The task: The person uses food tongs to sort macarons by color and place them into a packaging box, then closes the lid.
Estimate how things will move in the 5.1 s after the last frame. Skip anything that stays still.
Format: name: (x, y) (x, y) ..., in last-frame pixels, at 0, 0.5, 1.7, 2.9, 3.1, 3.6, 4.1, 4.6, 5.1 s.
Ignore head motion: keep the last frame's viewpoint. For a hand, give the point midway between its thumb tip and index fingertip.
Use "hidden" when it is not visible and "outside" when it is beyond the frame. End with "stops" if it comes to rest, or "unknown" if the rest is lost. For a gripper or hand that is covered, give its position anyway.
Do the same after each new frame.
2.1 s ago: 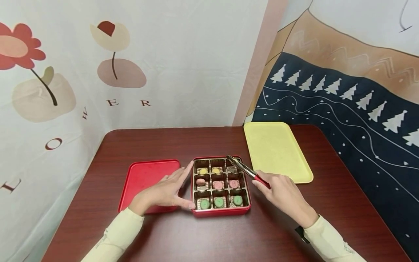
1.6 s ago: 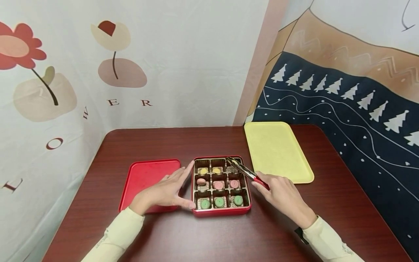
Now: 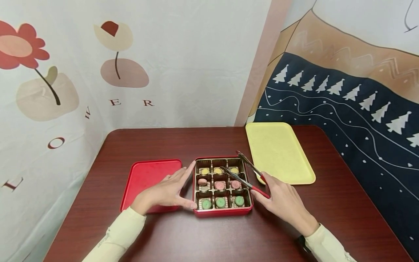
metal food tongs with red handles: (257, 182) (258, 180) (294, 176) (324, 179) (327, 181) (334, 182) (336, 185) stops
right hand: (252, 185) (253, 183) (288, 180) (318, 183) (322, 186) (330, 188) (333, 191) stops

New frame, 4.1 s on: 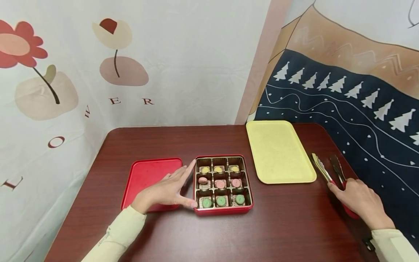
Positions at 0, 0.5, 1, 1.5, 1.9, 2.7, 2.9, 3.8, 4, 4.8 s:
right hand: (334, 190) (334, 191) (333, 193) (333, 192) (334, 186) (304, 169) (287, 167) (252, 168) (246, 167) (233, 167)

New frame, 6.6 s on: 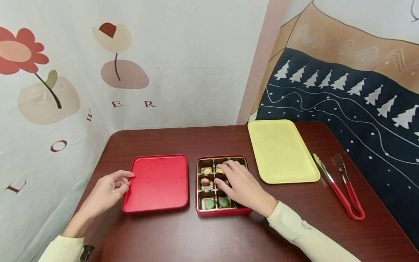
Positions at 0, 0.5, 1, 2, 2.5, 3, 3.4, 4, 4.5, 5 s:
red square tin lid: (158, 183) (170, 169) (185, 168) (211, 152) (219, 153) (224, 164) (224, 173) (225, 180) (224, 183) (225, 184)
left hand: (126, 181) (138, 168) (154, 165) (178, 155) (184, 152) (194, 162) (194, 172) (194, 179) (192, 193) (192, 209)
right hand: (211, 174) (205, 167) (206, 167) (235, 149) (241, 153) (241, 162) (241, 168) (241, 176) (244, 188) (247, 201)

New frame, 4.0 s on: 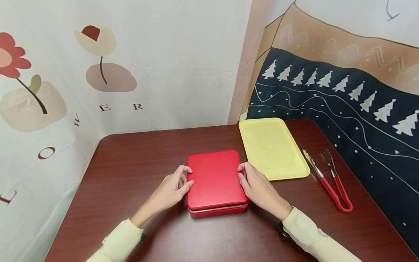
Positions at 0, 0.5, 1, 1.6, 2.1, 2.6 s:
left hand: (187, 180) (185, 194) (185, 210) (184, 192) (183, 180) (183, 165)
right hand: (233, 175) (236, 187) (240, 199) (238, 183) (235, 171) (231, 160)

